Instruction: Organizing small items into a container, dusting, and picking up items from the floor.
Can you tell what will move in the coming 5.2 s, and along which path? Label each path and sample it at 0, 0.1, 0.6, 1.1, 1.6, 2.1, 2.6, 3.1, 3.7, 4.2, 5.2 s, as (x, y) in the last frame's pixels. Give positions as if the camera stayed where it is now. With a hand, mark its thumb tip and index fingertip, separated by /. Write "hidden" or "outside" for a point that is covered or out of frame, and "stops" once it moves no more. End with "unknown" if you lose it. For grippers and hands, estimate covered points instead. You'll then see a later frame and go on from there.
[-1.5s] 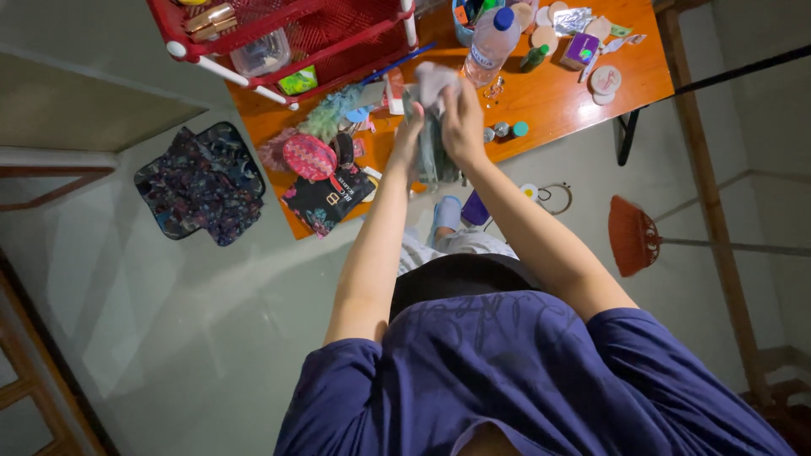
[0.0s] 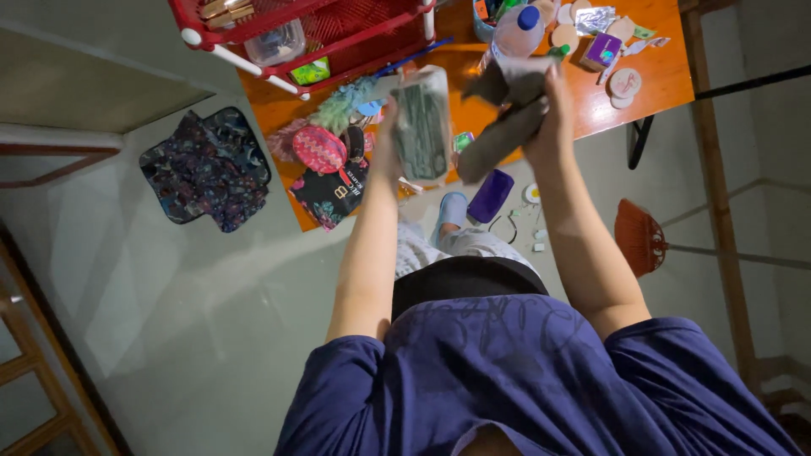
clear plastic box with dark green contents: (422, 125) (436, 132) (442, 134) (365, 107) (401, 151) (405, 125) hidden hidden hidden hidden hidden
gray cloth: (507, 110) (509, 80) (478, 49) (434, 139) (399, 144) (371, 149) (352, 126) (346, 124) (468, 139) (487, 111) (487, 101)
pink patterned pouch: (319, 148) (319, 148) (319, 148) (319, 148) (319, 148) (319, 148) (319, 148) (319, 148) (325, 127) (334, 133) (388, 106)
left hand: (392, 103)/(419, 95) (417, 109)/(435, 99) (413, 97)/(448, 97) (340, 87)/(362, 66) (365, 131)/(395, 114) (340, 136)/(357, 135) (340, 129)/(346, 119) (327, 126)/(339, 119) (358, 143)/(353, 144) (345, 152)/(343, 154) (391, 124)/(393, 135)
right hand: (550, 73)/(528, 71) (524, 72)/(521, 62) (483, 46)/(486, 34) (455, 131)/(453, 124) (421, 141)/(426, 126) (425, 138)/(435, 123) (409, 60)/(415, 52) (404, 65)/(408, 62) (470, 131)/(472, 118) (480, 115)/(500, 97) (459, 117)/(459, 116)

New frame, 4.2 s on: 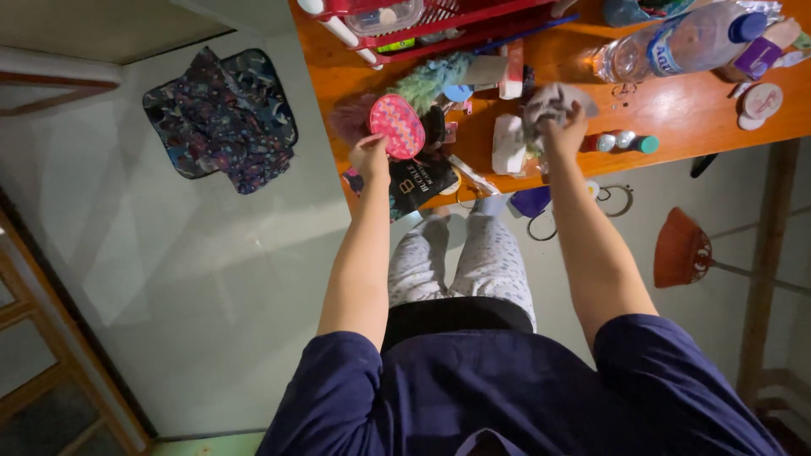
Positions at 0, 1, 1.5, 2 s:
gray cloth: (554, 111) (560, 102) (595, 97) (490, 84)
pink patterned pouch: (397, 125) (487, 120) (511, 112) (532, 119)
left hand: (387, 134)/(384, 136) (453, 117)/(450, 127) (460, 100)/(468, 108) (441, 79)/(456, 80)
right hand: (545, 115)/(572, 98) (524, 115)/(523, 114) (595, 100)/(620, 76) (491, 151)/(488, 149)

